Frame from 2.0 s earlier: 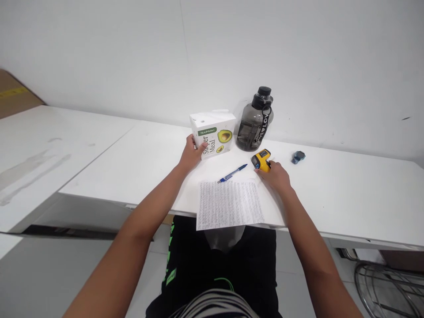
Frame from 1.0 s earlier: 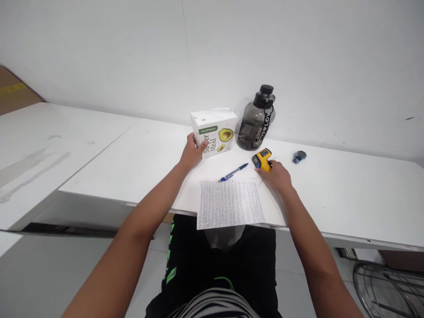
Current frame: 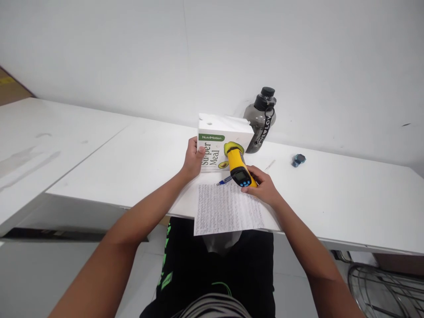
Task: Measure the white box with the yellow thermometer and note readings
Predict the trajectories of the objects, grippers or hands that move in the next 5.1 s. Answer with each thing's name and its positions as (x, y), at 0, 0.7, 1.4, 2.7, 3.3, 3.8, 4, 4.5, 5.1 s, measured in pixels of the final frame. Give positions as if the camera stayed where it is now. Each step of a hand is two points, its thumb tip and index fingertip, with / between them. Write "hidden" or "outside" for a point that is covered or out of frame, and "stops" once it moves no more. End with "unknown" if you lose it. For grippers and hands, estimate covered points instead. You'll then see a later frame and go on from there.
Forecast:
white Super Meal box with avocado picture: (223, 144) (224, 144) (211, 139) (210, 135) (211, 134) (211, 133) (213, 133) stops
yellow infrared thermometer: (239, 170) (239, 170) (247, 164) (261, 159) (265, 160) (264, 161) (264, 161) (266, 167) (266, 167)
blue pen: (226, 180) (226, 180) (226, 180) (226, 180) (226, 180) (226, 180) (226, 180) (231, 169) (253, 181)
left hand: (201, 147)/(203, 140) (203, 148)/(204, 140) (199, 142)/(192, 137) (207, 143)/(193, 137) (208, 144)/(195, 137) (206, 143)/(197, 134) (207, 142)/(198, 133) (216, 155)/(193, 135) (231, 176)/(228, 175)
right hand: (239, 191)/(239, 169) (238, 190)/(239, 169) (244, 178)/(245, 163) (256, 168)/(253, 164) (258, 168)/(269, 161) (258, 169)/(268, 164) (256, 167)/(256, 160) (243, 171)/(243, 171) (240, 173)/(238, 181)

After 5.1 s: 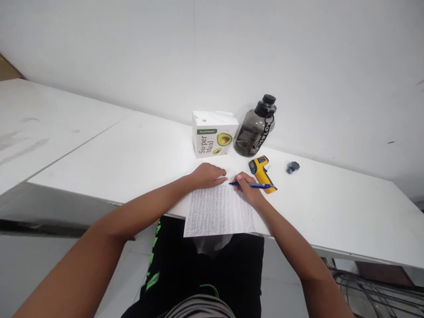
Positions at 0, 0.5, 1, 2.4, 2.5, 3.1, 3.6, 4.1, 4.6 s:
blue pen: (252, 185) (247, 184) (246, 184) (247, 183) (248, 182) (254, 186) (229, 175) (230, 176) (226, 173)
left hand: (227, 179)/(224, 177) (228, 180)/(227, 172) (228, 183)/(228, 172) (227, 183)/(228, 172) (227, 183)/(228, 172) (224, 170)/(222, 167) (224, 170)/(222, 168) (224, 179)/(222, 173) (213, 153)/(205, 136)
right hand: (236, 176)/(234, 184) (232, 177)/(234, 187) (232, 179)/(233, 188) (233, 178)/(235, 188) (234, 178)/(235, 187) (241, 172)/(234, 177) (237, 175)/(236, 167) (245, 169)/(244, 163) (251, 172)/(264, 168)

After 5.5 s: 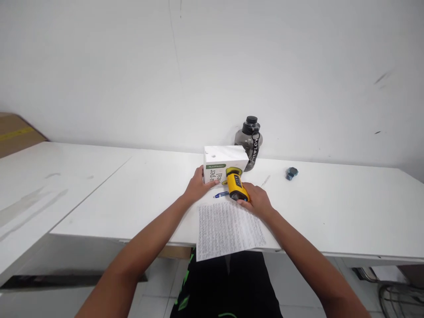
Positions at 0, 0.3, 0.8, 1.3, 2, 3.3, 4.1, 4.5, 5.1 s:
white Super Meal box with avocado picture: (224, 165) (225, 165) (226, 164) (223, 161) (218, 157) stops
yellow infrared thermometer: (237, 187) (238, 186) (239, 183) (243, 181) (258, 177) (263, 182) stops
blue pen: (224, 194) (224, 194) (224, 194) (224, 194) (224, 194) (252, 198) stops
right hand: (237, 201)/(238, 185) (241, 199)/(239, 185) (243, 196)/(241, 184) (243, 195)/(246, 178) (253, 183)/(264, 177) (239, 190)/(239, 196) (235, 193)/(238, 202) stops

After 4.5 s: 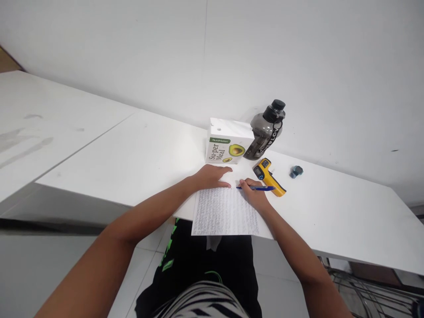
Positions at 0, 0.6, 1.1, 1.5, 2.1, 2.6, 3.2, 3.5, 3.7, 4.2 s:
blue pen: (256, 188) (256, 187) (257, 188) (261, 184) (258, 189) (239, 170) (240, 170) (233, 171) stops
right hand: (240, 181)/(239, 189) (241, 181)/(240, 190) (241, 180)/(243, 191) (244, 177)/(244, 188) (252, 176)/(251, 170) (250, 178)/(247, 173) (254, 176)/(254, 172) (260, 176)/(270, 173) (258, 177)/(267, 176) (257, 178)/(267, 177)

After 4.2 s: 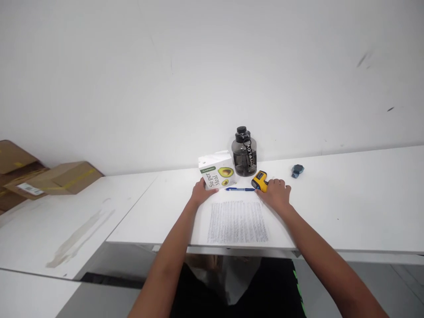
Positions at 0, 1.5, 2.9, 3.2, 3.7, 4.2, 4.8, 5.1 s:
white Super Meal box with avocado picture: (217, 170) (223, 173) (223, 174) (222, 174) (213, 174) (201, 171) (199, 171) (195, 170)
yellow infrared thermometer: (262, 182) (234, 189) (233, 190) (238, 186) (251, 177) (251, 177) (262, 177) (263, 177)
left hand: (217, 189)/(210, 179) (217, 193)/(213, 179) (217, 194)/(214, 179) (218, 192)/(212, 178) (206, 176)/(203, 175) (193, 173)/(200, 169) (200, 176)/(188, 178) (196, 176)/(185, 178)
right hand: (258, 188)/(268, 185) (236, 200)/(238, 186) (234, 202)/(237, 187) (237, 198)/(240, 182) (248, 183)/(249, 185) (248, 184)/(249, 186) (259, 184)/(266, 176) (260, 181)/(264, 175)

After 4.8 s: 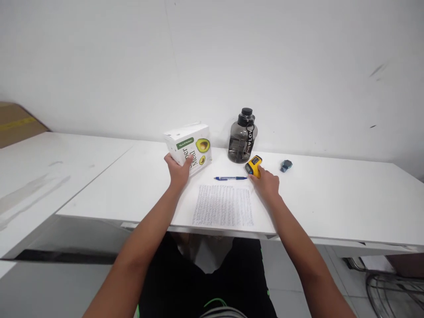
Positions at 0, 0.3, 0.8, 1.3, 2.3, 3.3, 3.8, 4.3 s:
white Super Meal box with avocado picture: (189, 149) (185, 148) (199, 153) stops
blue pen: (231, 178) (231, 178) (249, 167) (251, 183) (248, 181) (248, 181) (249, 180) (234, 191)
left hand: (191, 155)/(175, 155) (186, 154)/(172, 155) (199, 160)/(183, 156) (203, 164)/(187, 156) (203, 165)/(187, 156) (204, 164)/(187, 156) (203, 165)/(187, 156) (201, 161)/(185, 155)
right hand: (250, 174)/(258, 166) (252, 171)/(256, 166) (247, 172)/(246, 173) (237, 176)/(241, 186) (236, 178)/(239, 187) (237, 178)/(240, 186) (238, 178)/(241, 187) (233, 185)/(228, 180)

